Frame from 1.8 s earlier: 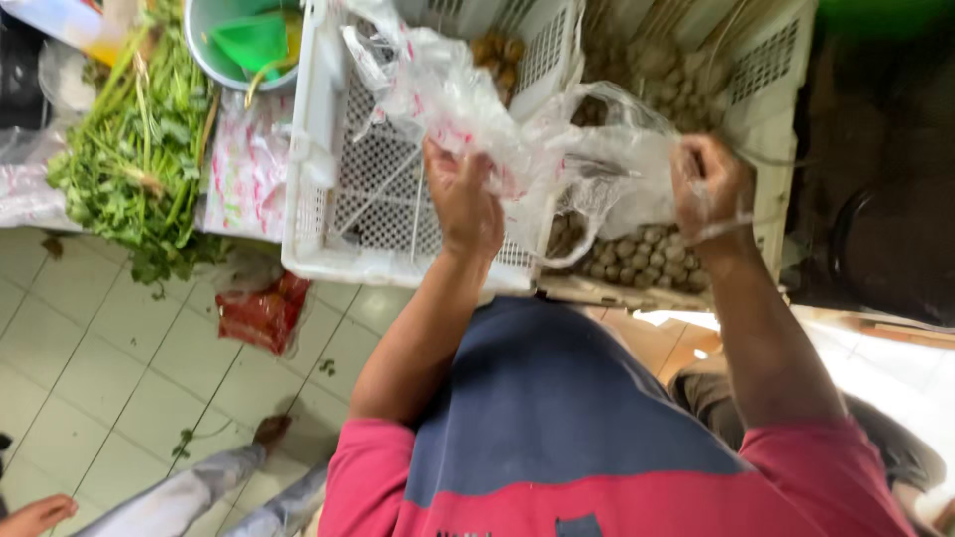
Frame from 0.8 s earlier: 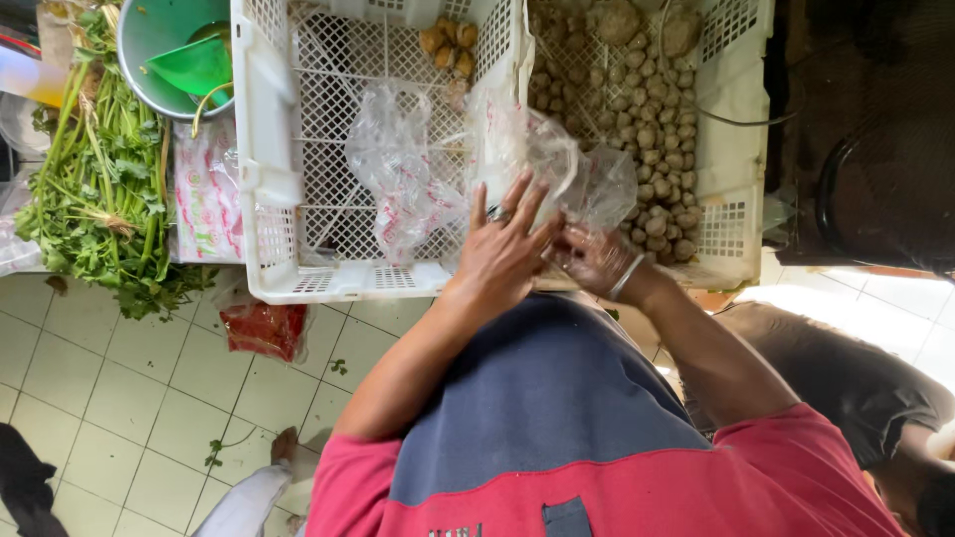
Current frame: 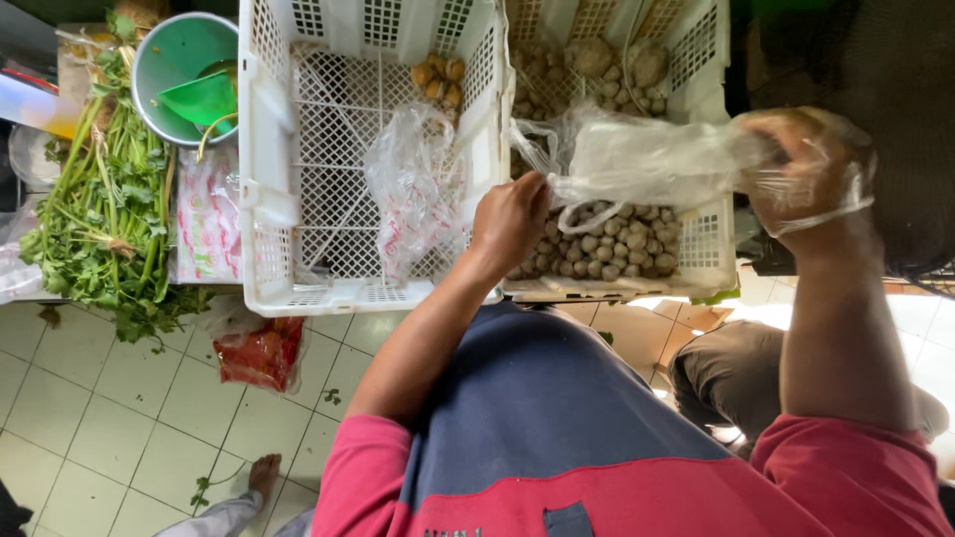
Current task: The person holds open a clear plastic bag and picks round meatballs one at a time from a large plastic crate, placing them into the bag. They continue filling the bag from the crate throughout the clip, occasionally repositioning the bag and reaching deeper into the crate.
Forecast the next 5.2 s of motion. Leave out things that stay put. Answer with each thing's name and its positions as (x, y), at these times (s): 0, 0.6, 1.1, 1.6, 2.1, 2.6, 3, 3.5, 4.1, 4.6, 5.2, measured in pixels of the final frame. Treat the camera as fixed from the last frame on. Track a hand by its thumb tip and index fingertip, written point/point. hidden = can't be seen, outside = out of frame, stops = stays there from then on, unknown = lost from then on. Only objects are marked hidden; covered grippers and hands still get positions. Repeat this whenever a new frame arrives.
clear plastic bag with red print: (642, 161) (645, 176) (625, 157) (515, 193) (447, 223) (399, 243) (443, 244) (374, 241) (368, 264) (340, 259) (352, 244)
left hand: (546, 187)/(539, 193) (550, 189)/(554, 159) (593, 232)/(564, 132) (523, 232)/(516, 199) (411, 242)/(407, 260) (411, 261)/(391, 228) (424, 267)/(420, 250) (355, 269)/(338, 245) (329, 271)/(333, 258) (323, 279)/(320, 275) (322, 261)/(318, 256)
right hand: (745, 139)/(748, 137) (720, 134)/(733, 137) (713, 130)/(709, 112) (616, 234)/(615, 185) (577, 203)/(560, 182) (553, 251)/(537, 213) (591, 236)/(607, 190) (542, 128)/(546, 121) (133, 45)/(169, 37) (145, 74)/(201, 58) outside

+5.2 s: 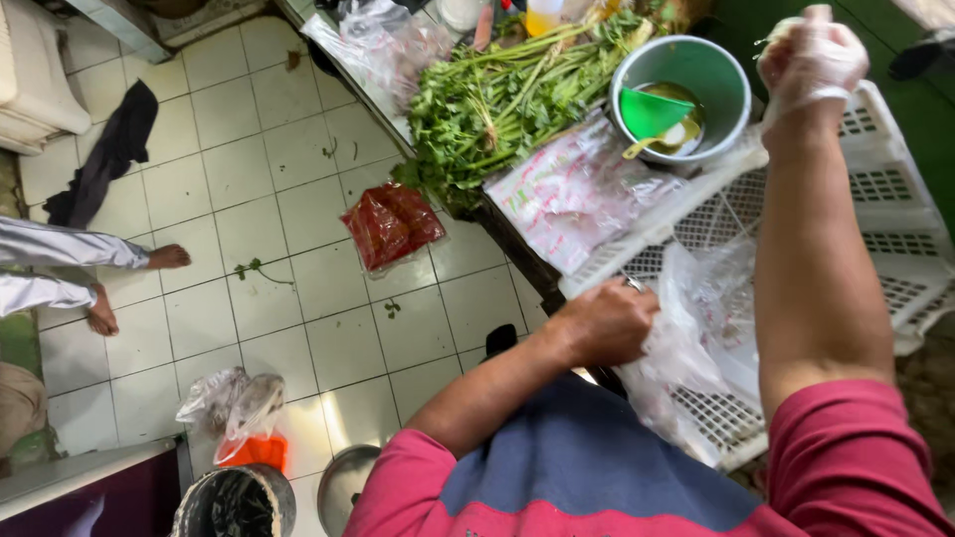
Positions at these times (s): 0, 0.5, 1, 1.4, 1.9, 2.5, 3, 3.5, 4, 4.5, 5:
clear plastic bag with red print: (675, 355) (667, 339) (671, 326) (666, 327) (685, 331) (650, 333) (683, 368) (659, 347) (678, 352) (690, 354) (699, 360)
left hand: (634, 337)/(632, 328) (630, 344)/(616, 330) (640, 329)/(630, 315) (644, 329)/(627, 313) (642, 320)/(634, 314) (632, 335)/(626, 319) (695, 383)/(695, 354) (646, 366)/(641, 353) (653, 373)/(645, 354) (663, 374)/(654, 342) (662, 364)/(658, 344)
right hand: outside/(801, 37) (939, 467)/(908, 453) (842, 415)/(896, 400) (739, 475)/(759, 420) (791, 482)/(816, 453) (785, 494)/(797, 453) (839, 376)/(901, 370) (855, 350)/(882, 339) (759, 493)/(769, 451) (775, 459)/(818, 448) (824, 514)/(872, 525)

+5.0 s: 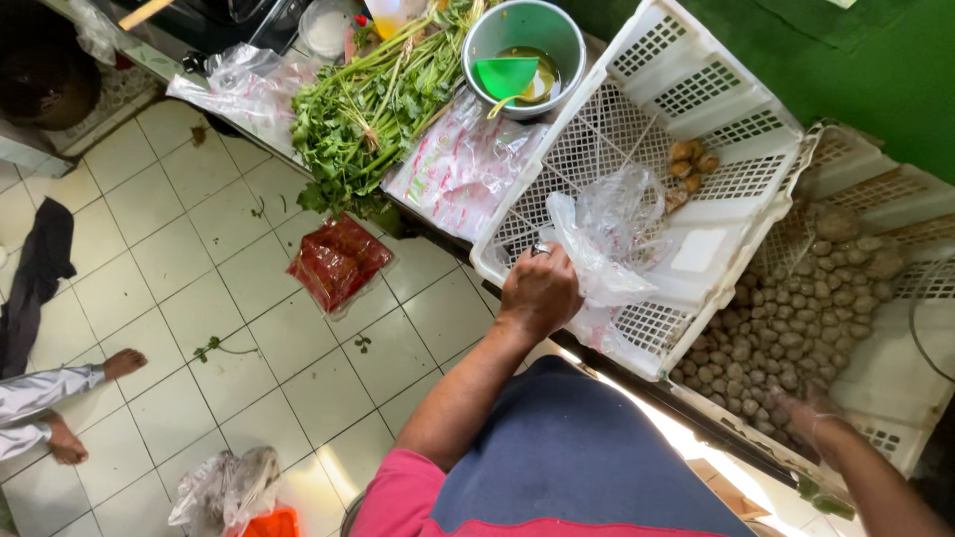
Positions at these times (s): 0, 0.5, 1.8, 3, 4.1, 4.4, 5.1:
clear plastic bag with red print: (597, 268) (592, 270) (559, 273) (553, 270) (556, 268) (562, 269) (554, 265)
left hand: (568, 283)/(560, 267) (567, 293)/(556, 280) (565, 292)/(557, 273) (560, 287)/(539, 287) (573, 280)/(560, 267) (579, 283)/(562, 266) (563, 286)/(550, 269)
right hand: (766, 380)/(812, 377) (698, 327)/(687, 330) (695, 371)/(698, 337) (715, 230)/(746, 202) (811, 279)/(830, 277) (756, 293)/(785, 285) (734, 205)/(743, 183)

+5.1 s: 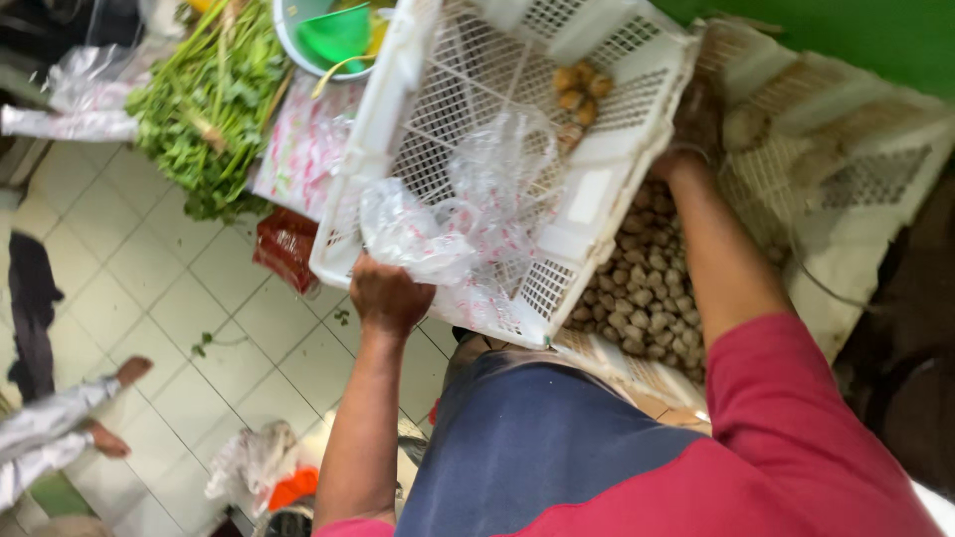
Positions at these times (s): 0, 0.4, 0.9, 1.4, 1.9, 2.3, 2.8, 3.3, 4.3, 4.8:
clear plastic bag with red print: (421, 242) (444, 234) (404, 189) (406, 183) (483, 221) (474, 202) (453, 243) (492, 262) (467, 247) (497, 240)
left hand: (434, 263)/(419, 246) (436, 265)/(419, 263) (422, 229)/(438, 212) (378, 188)/(421, 165) (439, 192)/(452, 168) (513, 303)/(426, 218) (512, 345)/(495, 334) (431, 313)/(388, 244) (412, 193)/(425, 200) (445, 217)/(463, 228)
right hand: (640, 122)/(652, 91) (625, 271)/(623, 249) (646, 305)/(656, 283) (518, 316)/(548, 287) (588, 260)/(583, 263) (587, 253)/(563, 236) (581, 250)/(578, 232) (593, 224)/(593, 213) (498, 302)/(505, 287) (503, 203)/(542, 168)

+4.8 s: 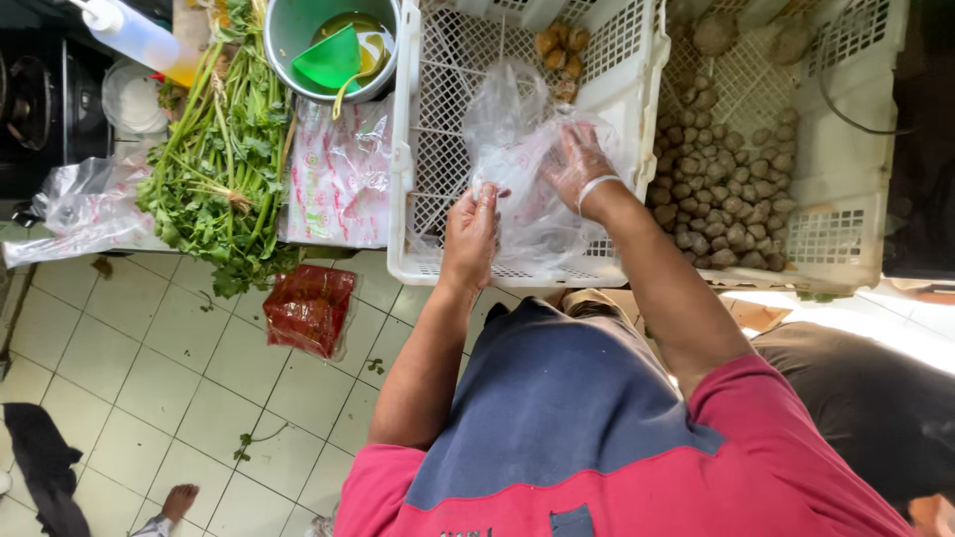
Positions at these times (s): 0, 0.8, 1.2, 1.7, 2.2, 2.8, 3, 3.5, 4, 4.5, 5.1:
clear plastic bag with red print: (540, 197) (532, 191) (525, 188) (541, 188) (543, 183) (531, 190) (528, 190) (526, 187) (539, 183) (540, 179) (537, 173)
left hand: (490, 187)/(507, 194) (487, 212)/(488, 203) (484, 213)/(489, 207) (507, 214)/(514, 208) (509, 210)/(516, 206) (489, 219)/(498, 212) (487, 220)/(494, 211) (486, 218)/(492, 210) (508, 212)/(513, 206) (516, 213)/(519, 208) (514, 211)/(504, 231)
right hand: (531, 163)/(557, 118) (683, 144)/(693, 93) (644, 195)/(654, 165) (696, 187)/(727, 160) (750, 204)/(747, 200) (682, 217)/(667, 213) (706, 181)/(710, 189) (708, 200)/(699, 179) (660, 273)/(648, 230) (676, 213)/(678, 175) (671, 222)/(699, 182)

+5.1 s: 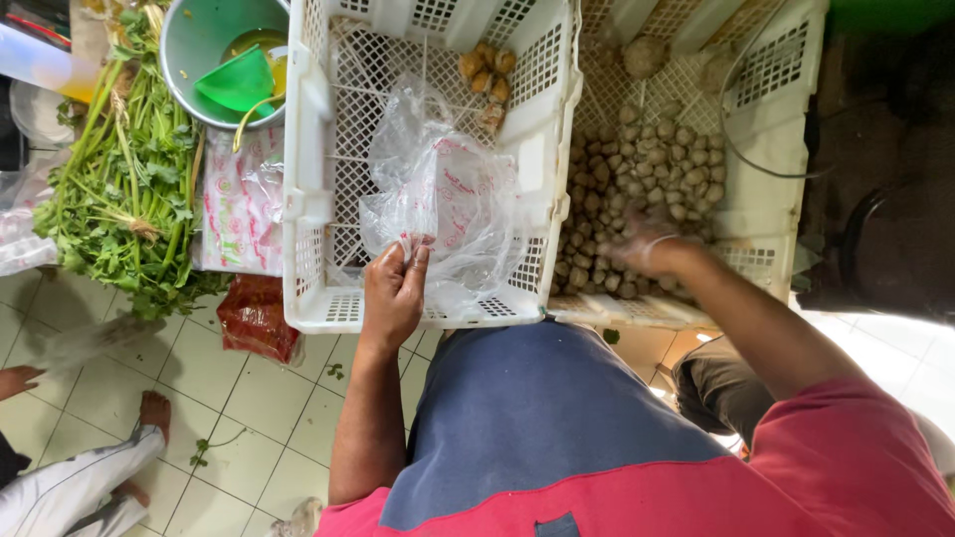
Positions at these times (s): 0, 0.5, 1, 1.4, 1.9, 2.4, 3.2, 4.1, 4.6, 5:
small round meatball: hidden hidden hidden hidden hidden (522, 225) (471, 217) (452, 218) stops
left hand: (422, 248)/(414, 268) (412, 247)/(419, 240) (409, 247)/(416, 238) (412, 248)/(423, 241) (417, 252)/(425, 234) (421, 237)/(426, 245) (421, 243)/(425, 250) (423, 250)/(432, 224) stops
right hand: (604, 247)/(635, 205) (592, 254)/(600, 239) (615, 194)/(617, 199) (579, 287)/(570, 255) (646, 257)/(643, 242) (541, 235)/(533, 211) (604, 242)/(610, 238) (605, 223)/(600, 218) (593, 192)/(589, 190) (619, 228)/(608, 217)

